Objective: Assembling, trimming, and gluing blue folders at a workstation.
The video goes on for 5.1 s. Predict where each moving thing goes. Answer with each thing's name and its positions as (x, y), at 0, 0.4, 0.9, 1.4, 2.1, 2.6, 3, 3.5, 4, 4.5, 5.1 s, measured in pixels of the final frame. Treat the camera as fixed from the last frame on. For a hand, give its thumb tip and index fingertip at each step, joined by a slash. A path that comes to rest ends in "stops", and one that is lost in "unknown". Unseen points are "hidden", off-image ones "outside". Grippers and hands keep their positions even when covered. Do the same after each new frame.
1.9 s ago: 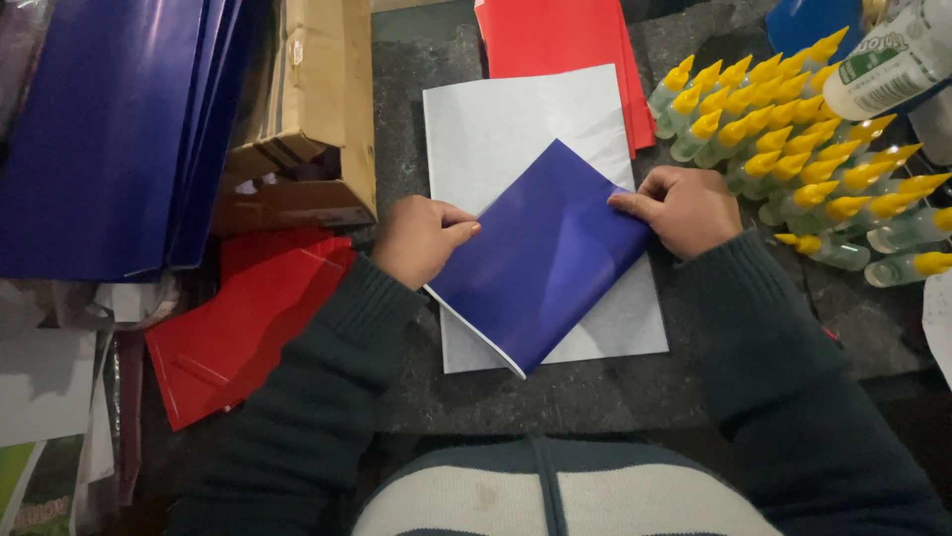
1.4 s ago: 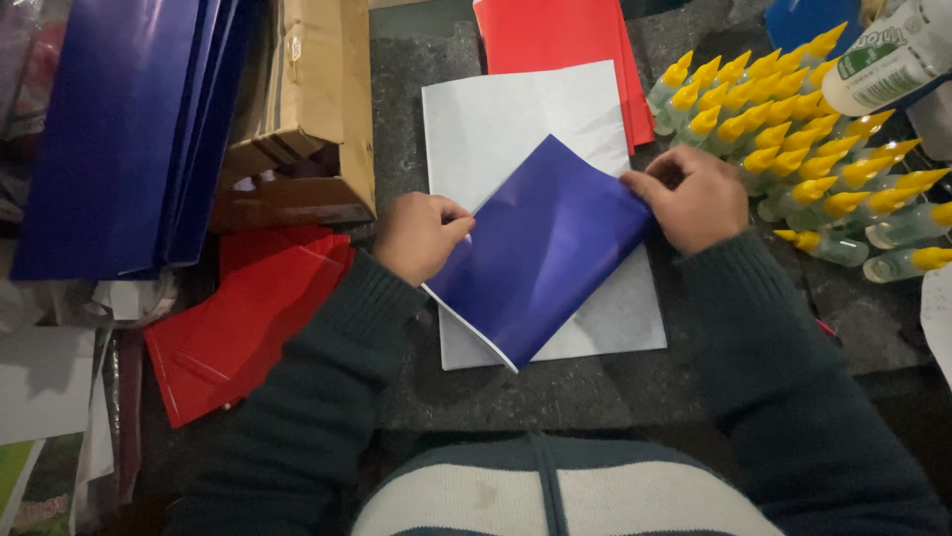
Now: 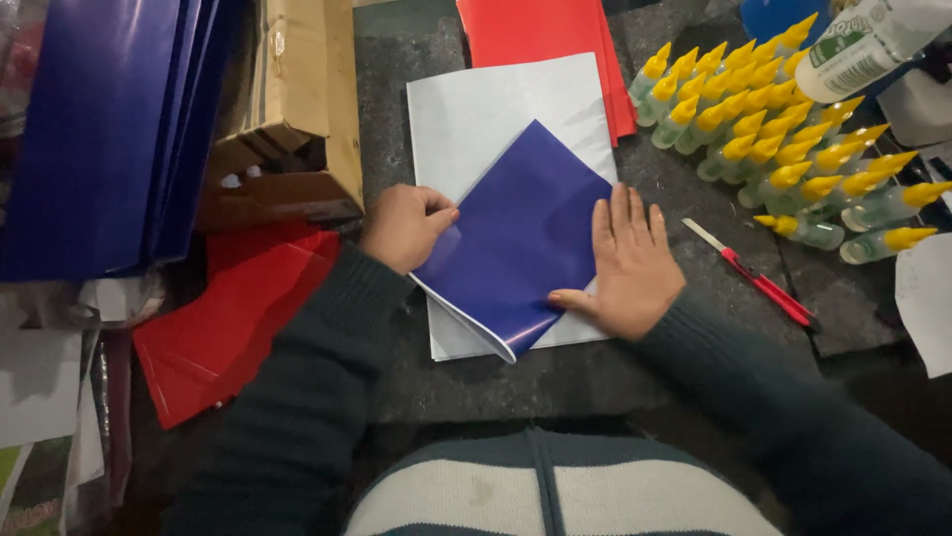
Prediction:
blue glossy paper with white back: (524, 238) (527, 238) (523, 199) (521, 212) (518, 224) (517, 223) (519, 222) (513, 241) (524, 250) (517, 269) (533, 293)
red utility knife: (751, 274) (751, 274) (751, 274) (751, 274) (751, 274) (751, 274) (751, 274) (728, 263) (740, 272) (736, 266) (694, 264)
left hand: (454, 213)/(448, 212) (453, 209)/(449, 209) (450, 188)/(447, 190) (448, 187)/(442, 188) (447, 193)/(440, 190) (447, 192)/(443, 190) (448, 193)/(441, 190) (446, 202)/(443, 199) (443, 205)/(444, 202) (449, 214)/(451, 204) (481, 283)/(462, 234)
right hand: (553, 298)/(606, 199) (561, 314)/(583, 235) (545, 343)/(561, 252) (537, 356)/(537, 269) (500, 407)/(472, 322) (498, 427)/(465, 340) (536, 380)/(527, 282) (706, 277)/(726, 239) (730, 276)/(741, 255) (724, 273)/(725, 244) (690, 279)/(690, 255)

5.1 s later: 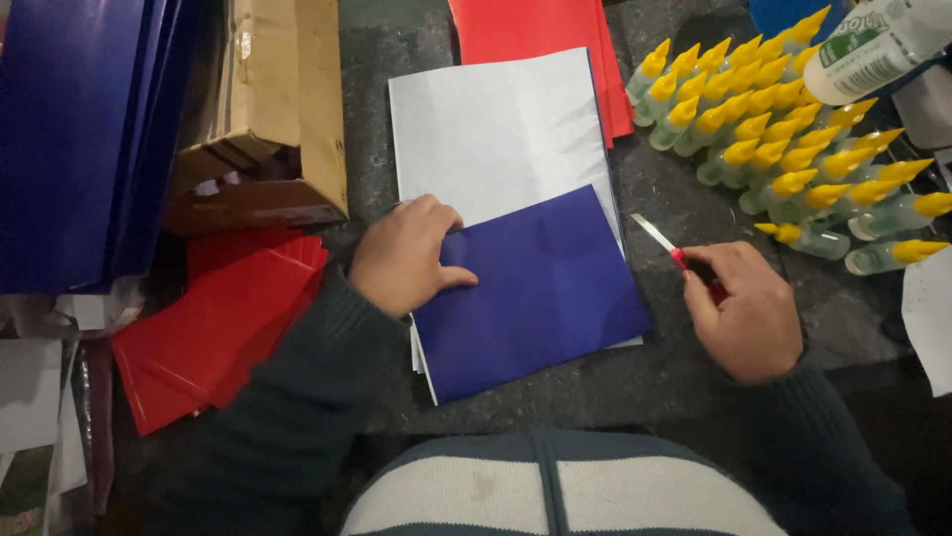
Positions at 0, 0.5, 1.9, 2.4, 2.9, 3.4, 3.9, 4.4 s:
blue glossy paper with white back: (528, 292) (529, 292) (530, 260) (516, 250) (517, 248) (517, 244) stops
red utility knife: (695, 270) (695, 265) (682, 270) (684, 279) (684, 279) (678, 281) (651, 298) (612, 314)
left hand: (474, 281)/(454, 231) (473, 279)/(463, 228) (455, 227)/(440, 188) (592, 306)/(628, 272) (589, 299)/(633, 268) (589, 292)/(634, 264) stops
right hand: (689, 276)/(690, 252) (688, 270)/(688, 250) (695, 280)/(679, 260) (697, 288)/(679, 271) (697, 285)/(678, 269) (693, 287)/(675, 271) (673, 305)/(652, 288) (626, 320)/(612, 307)

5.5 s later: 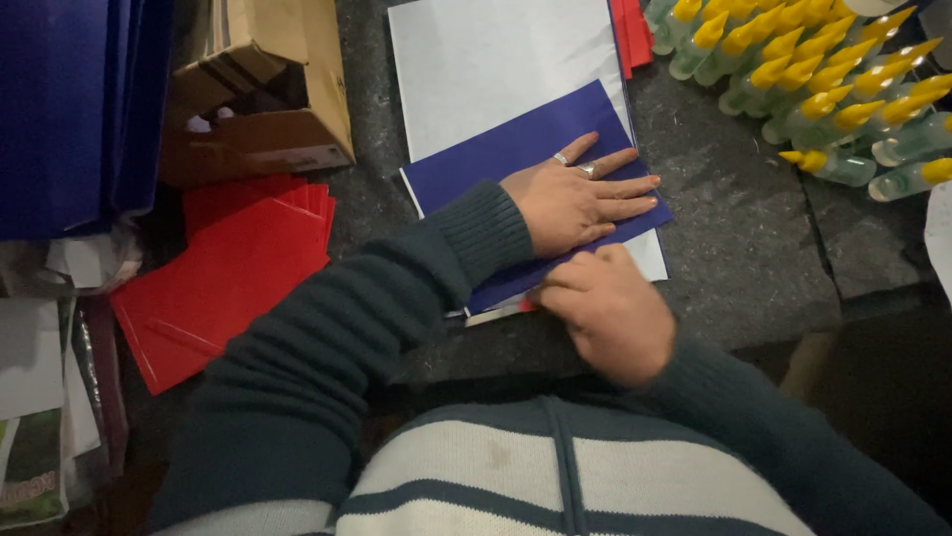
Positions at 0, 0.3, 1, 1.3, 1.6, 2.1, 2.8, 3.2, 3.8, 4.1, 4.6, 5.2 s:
blue glossy paper with white back: (528, 186) (528, 188) (541, 210) (543, 207) (542, 206) (547, 205) (575, 163) (595, 228) (529, 234) (520, 215) (518, 227) (521, 231)
red utility knife: (533, 304) (722, 206) (756, 195) stops
left hand: (613, 232)/(655, 201) (612, 227)/(649, 196) (586, 149)/(555, 109) (576, 150)/(553, 110) (572, 152)/(551, 105) (562, 141)/(554, 93) (527, 97)/(531, 88) (507, 235)/(524, 233) (452, 317)/(469, 286) (452, 264)/(461, 256) (527, 282)/(518, 192) (534, 290)/(514, 184)
right hand: (565, 312)/(536, 307) (722, 228)/(715, 213) (620, 227)/(654, 190) (624, 228)/(654, 197) (622, 228)/(659, 204) (646, 202)/(664, 199) (681, 175)/(691, 164) (704, 249)/(738, 241) (641, 283)/(622, 267) (617, 251)/(620, 245) (625, 284)/(611, 276) (615, 236)/(601, 210)

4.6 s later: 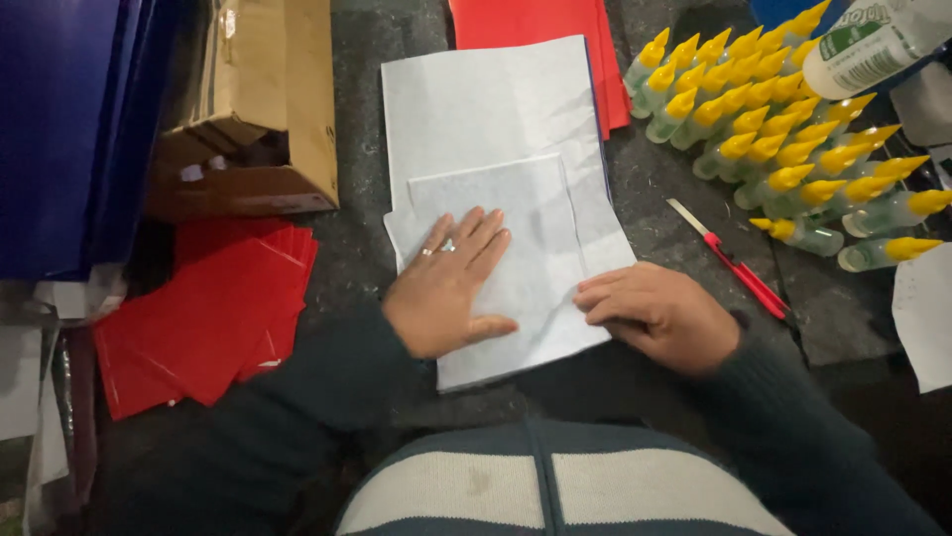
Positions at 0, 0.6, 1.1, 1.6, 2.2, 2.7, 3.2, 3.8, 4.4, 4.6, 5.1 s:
left hand: (513, 325)/(505, 238) (520, 332)/(502, 230) (517, 332)/(498, 231) (519, 330)/(499, 226) (519, 329)/(499, 225) (516, 329)/(494, 227) (518, 324)/(498, 223) (519, 322)/(501, 224) (516, 332)/(509, 237) (518, 332)/(511, 236) (416, 212)/(401, 184)
right hand: (607, 328)/(595, 321) (598, 282)/(585, 257) (588, 191)/(562, 162) (605, 245)/(570, 221) (596, 225)/(567, 204) (591, 179)/(562, 158) (617, 316)/(586, 289) (604, 355)/(601, 324) (535, 218)/(538, 147) (535, 222)/(540, 146) (544, 218)/(563, 179)

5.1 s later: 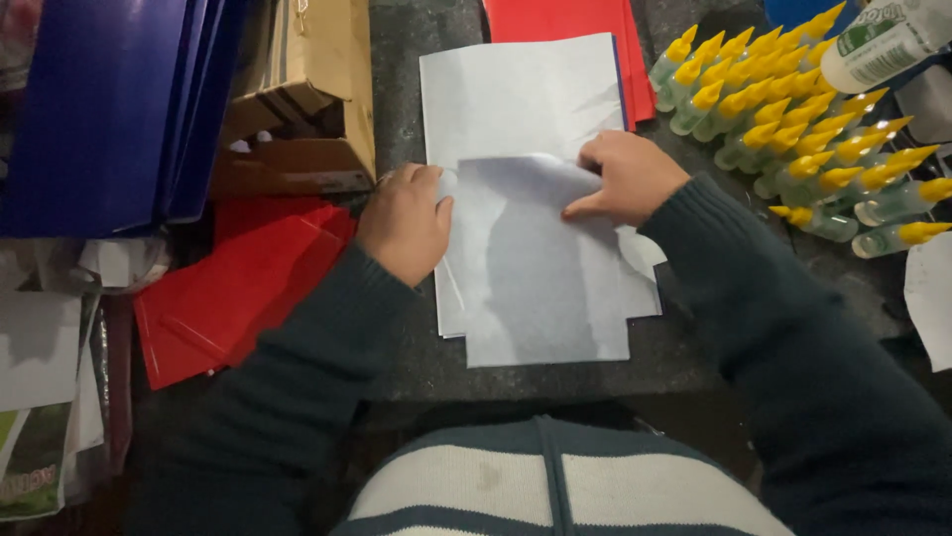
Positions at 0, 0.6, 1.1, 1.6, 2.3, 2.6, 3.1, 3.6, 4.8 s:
blue glossy paper with white back: (540, 261) (600, 223) (611, 220) (663, 185) (547, 226) (535, 233) (608, 133) (612, 59) (539, 77)
white-backed half sheet: (535, 241) (503, 247) (521, 255) (507, 218) (538, 232) hidden hidden hidden hidden
left hand: (449, 201)/(435, 173) (452, 190)/(431, 183) (462, 223)/(443, 213) (446, 167)/(455, 166) (470, 189)/(479, 169) (458, 191)/(470, 170) (489, 213)/(468, 155) (514, 348)/(525, 263) (524, 333)/(509, 314)
right hand: (570, 214)/(590, 177) (668, 205)/(697, 182) (677, 214)/(712, 190) (777, 92)/(784, 65) (482, 164)/(476, 132) (527, 183)/(520, 157) (670, 93)/(679, 83) (712, 2)/outside (660, 121)/(658, 110)

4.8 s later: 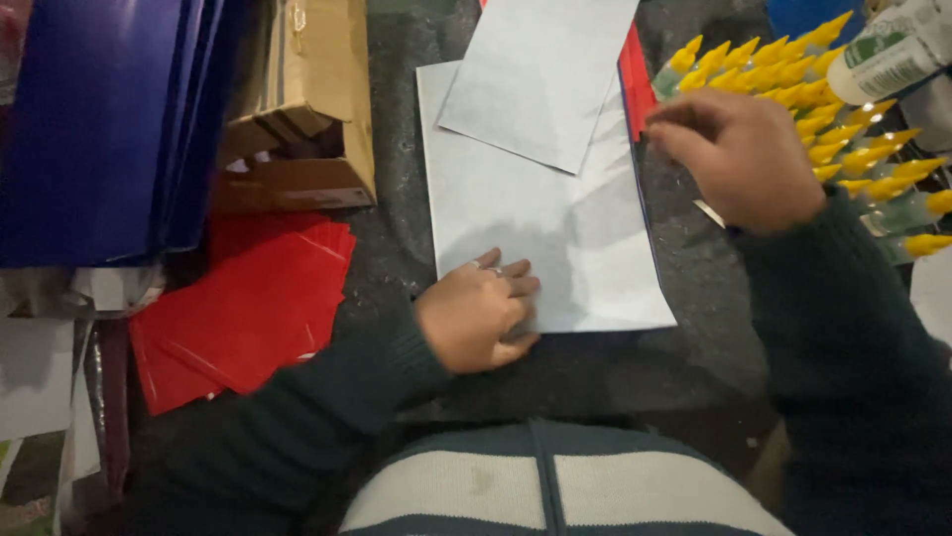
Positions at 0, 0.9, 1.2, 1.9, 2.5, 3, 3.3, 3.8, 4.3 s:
large white-backed blue sheet: (535, 194) (556, 209) (557, 206) (560, 209) (563, 212) stops
left hand: (527, 347)/(511, 328) (540, 348)/(525, 341) (541, 345)/(531, 338) (543, 341)/(533, 334) (541, 329)/(534, 320) (544, 331)/(535, 321) (542, 332)/(533, 323) (585, 350)/(561, 310) (590, 327)/(573, 294)
right hand: (663, 132)/(661, 119) (681, 319)/(679, 310) (685, 330)/(678, 316) (692, 325)/(687, 308) (681, 332)/(684, 314) (689, 329)/(687, 299) (692, 330)/(686, 296) (630, 326)/(639, 303) (602, 324)/(617, 298)

